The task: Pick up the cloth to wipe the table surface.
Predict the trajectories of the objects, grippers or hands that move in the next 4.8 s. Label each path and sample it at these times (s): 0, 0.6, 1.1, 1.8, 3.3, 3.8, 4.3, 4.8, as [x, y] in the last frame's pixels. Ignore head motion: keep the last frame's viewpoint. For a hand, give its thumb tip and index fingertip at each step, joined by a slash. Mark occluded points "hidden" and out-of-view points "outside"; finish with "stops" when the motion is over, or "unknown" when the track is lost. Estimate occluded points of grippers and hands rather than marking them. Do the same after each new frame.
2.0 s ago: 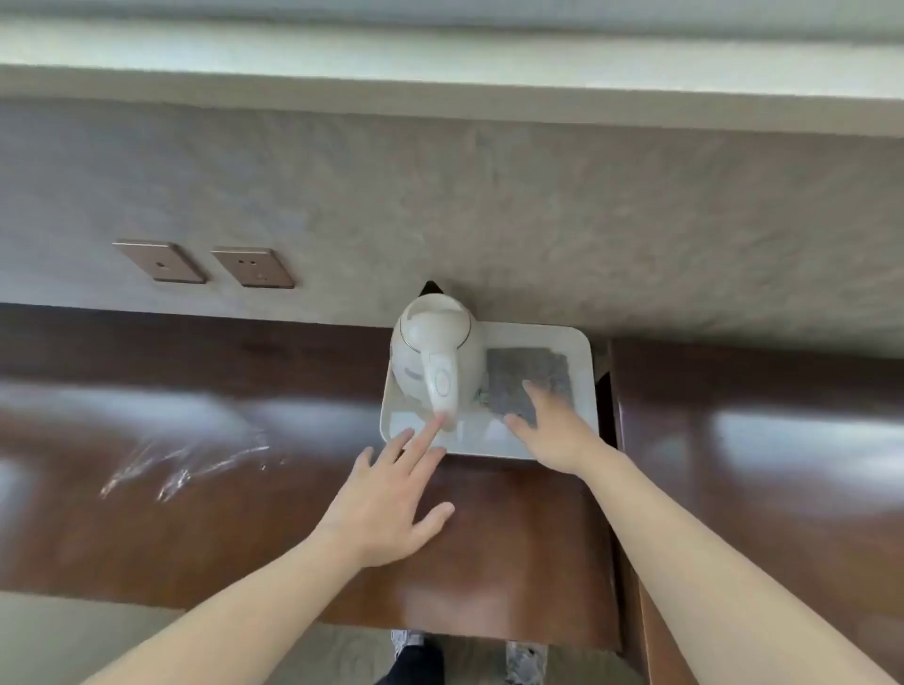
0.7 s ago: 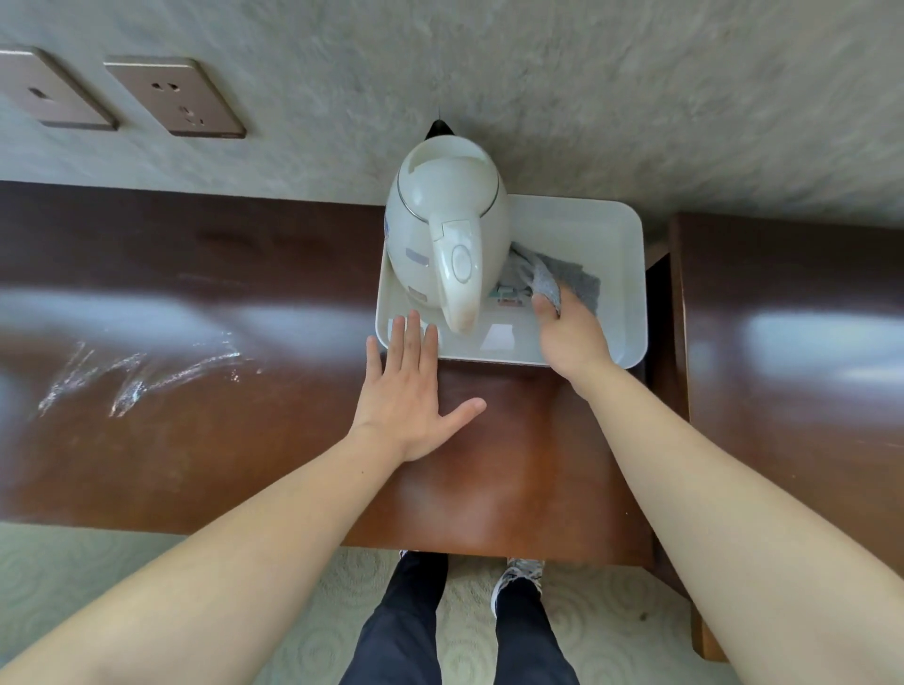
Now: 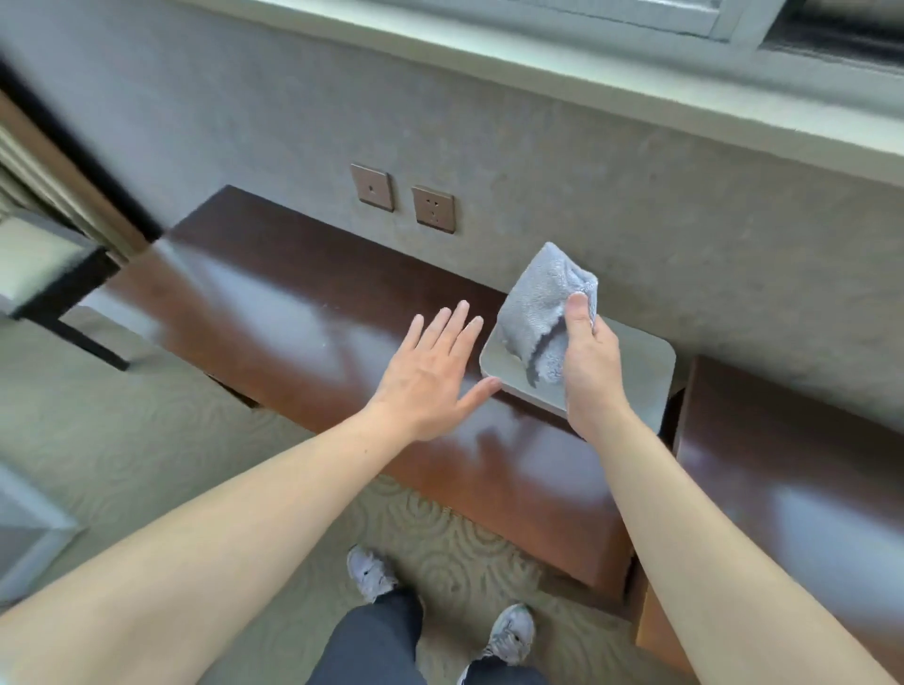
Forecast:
gray cleaning cloth: [547, 311] [405, 382] [397, 353] [435, 344] [350, 368] [401, 307] [365, 311] [325, 355]
left hand: [495, 378]/[472, 315] [256, 392]/[261, 375] [262, 339]/[257, 316] [297, 285]/[313, 266] [313, 280]/[324, 259] stops
right hand: [572, 295]/[545, 302] [429, 360]/[411, 362] [417, 336]/[403, 338] [420, 345]/[440, 354] [334, 364]/[369, 356] [379, 297]/[407, 287] [344, 309]/[368, 292] [305, 353]/[335, 341]

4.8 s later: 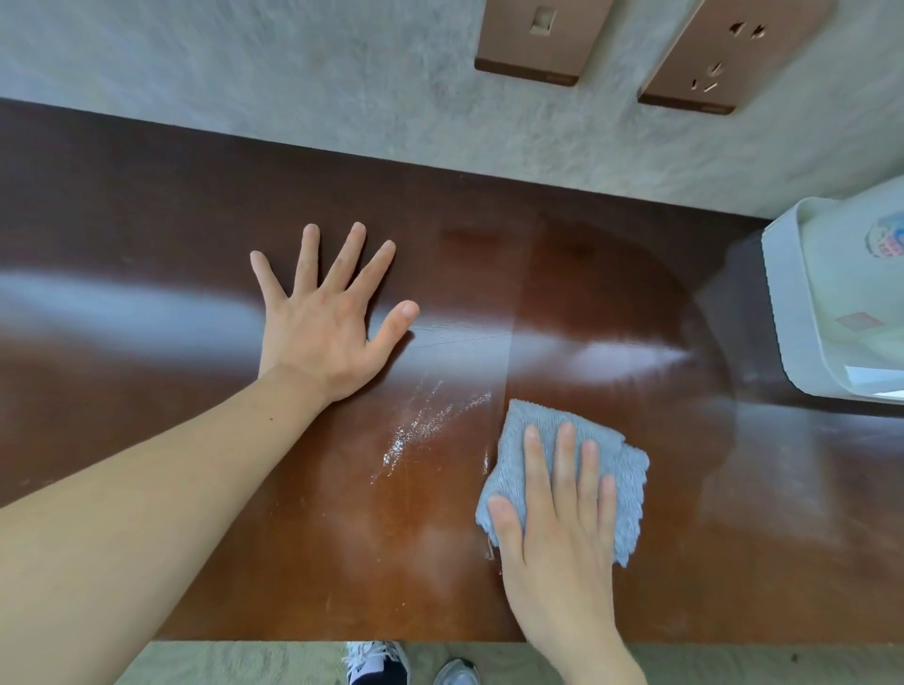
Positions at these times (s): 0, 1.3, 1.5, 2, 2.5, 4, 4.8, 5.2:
gray cleaning cloth: [564, 483] [476, 448] [478, 352] [489, 237] [526, 442] [424, 260] [440, 305] [401, 232]
left hand: [410, 297]/[386, 243] [401, 291]/[385, 241] [395, 292]/[381, 240] [390, 293]/[368, 239] [363, 460]/[344, 379] [361, 470]/[329, 396] [371, 476]/[331, 395] [371, 486]/[328, 393]
right hand: [506, 491]/[537, 429] [419, 473]/[446, 404] [424, 368]/[461, 307] [435, 247]/[460, 194] [483, 456]/[495, 388] [368, 291]/[393, 226] [384, 349]/[403, 281] [344, 268]/[363, 204]

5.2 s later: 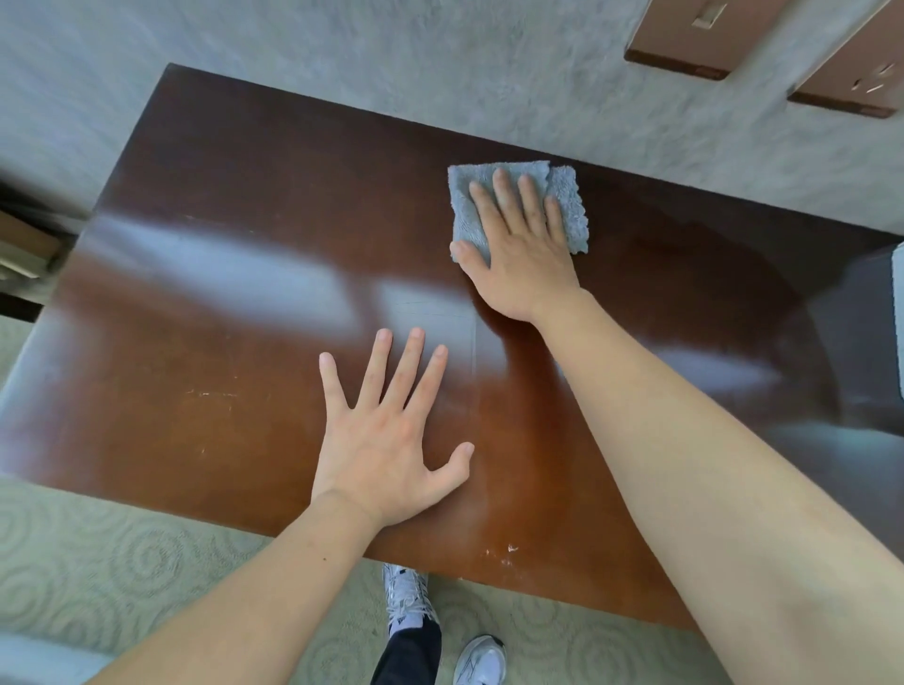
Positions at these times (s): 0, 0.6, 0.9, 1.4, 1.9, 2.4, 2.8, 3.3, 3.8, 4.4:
gray cleaning cloth: [517, 212] [584, 344] [497, 216] [551, 419] [622, 374] [544, 494] [539, 375] [492, 261] [528, 449] [735, 267]
left hand: [465, 442]/[433, 353] [465, 443]/[433, 351] [467, 445]/[431, 352] [471, 432]/[424, 344] [461, 419]/[428, 346] [460, 420]/[427, 346] [457, 418]/[416, 343] stops
right hand: [460, 240]/[483, 183] [531, 379]/[544, 313] [445, 247]/[456, 190] [496, 470]/[503, 396] [564, 403]/[585, 338] [483, 541]/[499, 464] [482, 413]/[497, 346] [441, 294]/[451, 237] [474, 499]/[480, 426] [675, 259]/[715, 227]

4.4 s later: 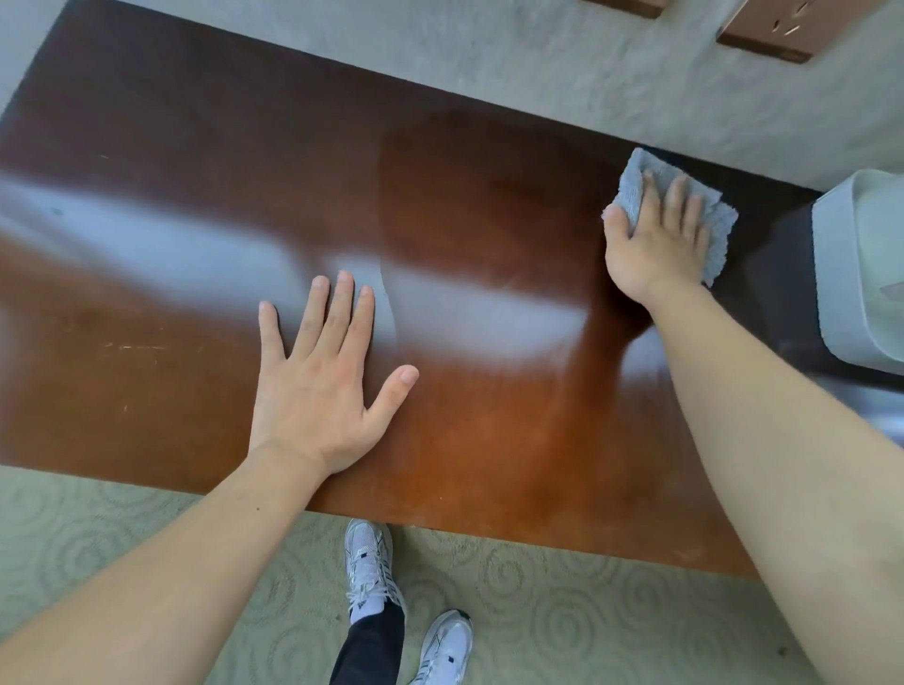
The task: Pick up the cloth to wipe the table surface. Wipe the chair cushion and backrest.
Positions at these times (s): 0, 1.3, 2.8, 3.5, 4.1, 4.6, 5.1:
gray cleaning cloth: [674, 217] [462, 278] [429, 202] [474, 417] [572, 502] hidden hidden
left hand: [409, 358]/[363, 292] [408, 359]/[355, 289] [410, 364]/[356, 292] [390, 376]/[345, 314] [483, 502]/[468, 533] unknown
right hand: [619, 209]/[656, 181] [411, 316]/[424, 256] [385, 237]/[389, 183] [435, 485]/[416, 418] [615, 398]/[507, 433] unknown

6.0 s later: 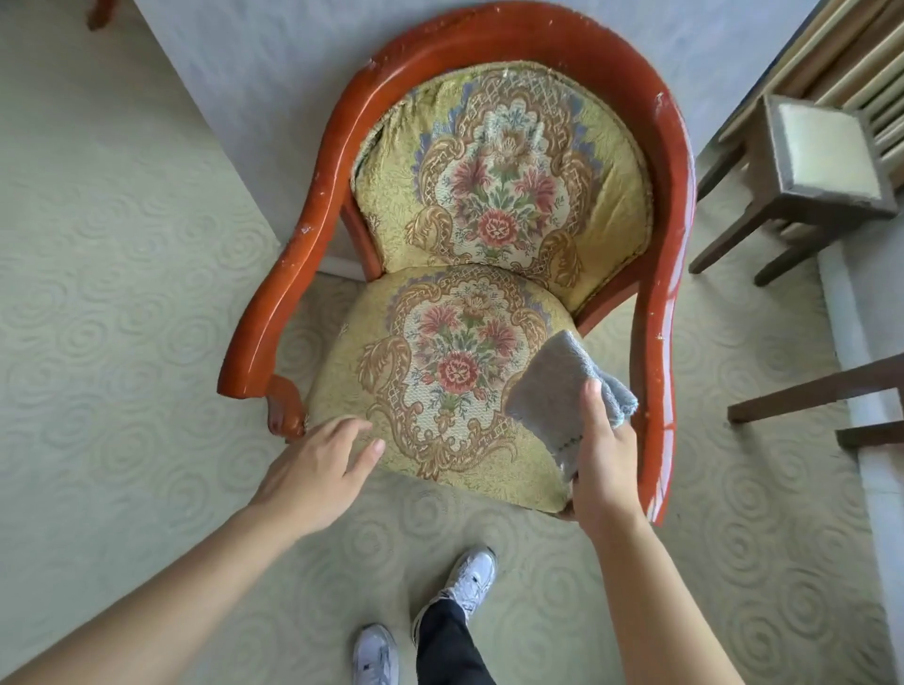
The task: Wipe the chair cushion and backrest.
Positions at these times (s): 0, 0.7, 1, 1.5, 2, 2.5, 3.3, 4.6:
gray cleaning cloth: [568, 398] [552, 361] [541, 347] [500, 353] [442, 373] [542, 357] [453, 367] [474, 365]
left hand: [380, 438]/[369, 419] [422, 375]/[412, 345] [426, 367]/[417, 326] [423, 369]/[413, 322] stops
right hand: [589, 376]/[567, 372] [566, 351]/[557, 351] [546, 344]/[539, 358] [475, 346]/[491, 335] [446, 371]/[435, 368] [535, 350]/[537, 337] [427, 377]/[432, 348] [449, 366]/[455, 341]

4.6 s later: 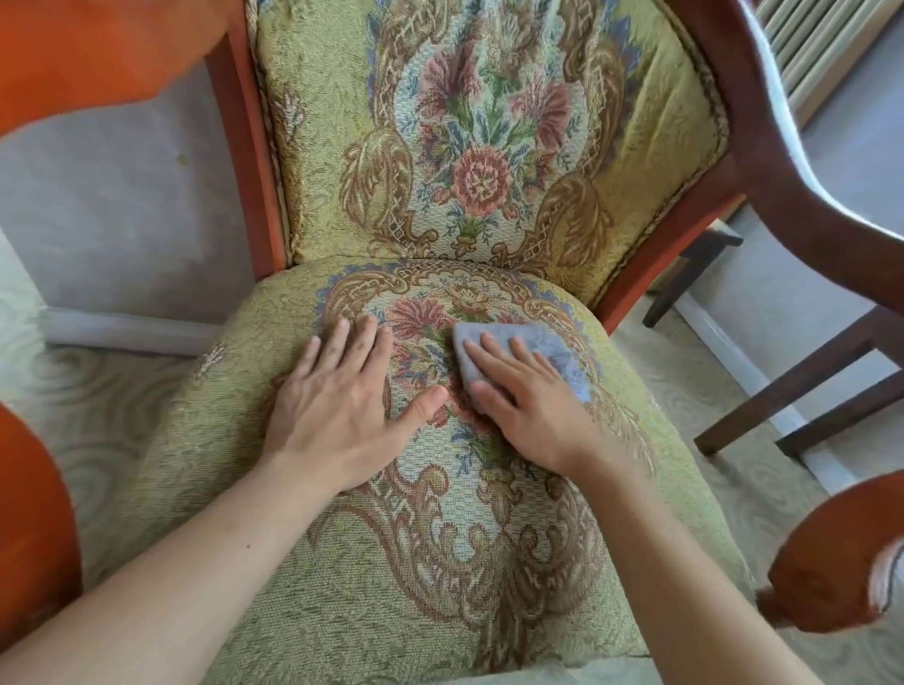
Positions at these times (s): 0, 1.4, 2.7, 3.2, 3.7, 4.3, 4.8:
gray cleaning cloth: [520, 367] [487, 384] [679, 60] outside outside outside outside
left hand: [438, 388]/[386, 316] [409, 372]/[387, 315] outside outside outside outside [475, 5]/outside
right hand: [474, 379]/[467, 337] [462, 407]/[438, 378] [733, 13]/[660, 22] unknown

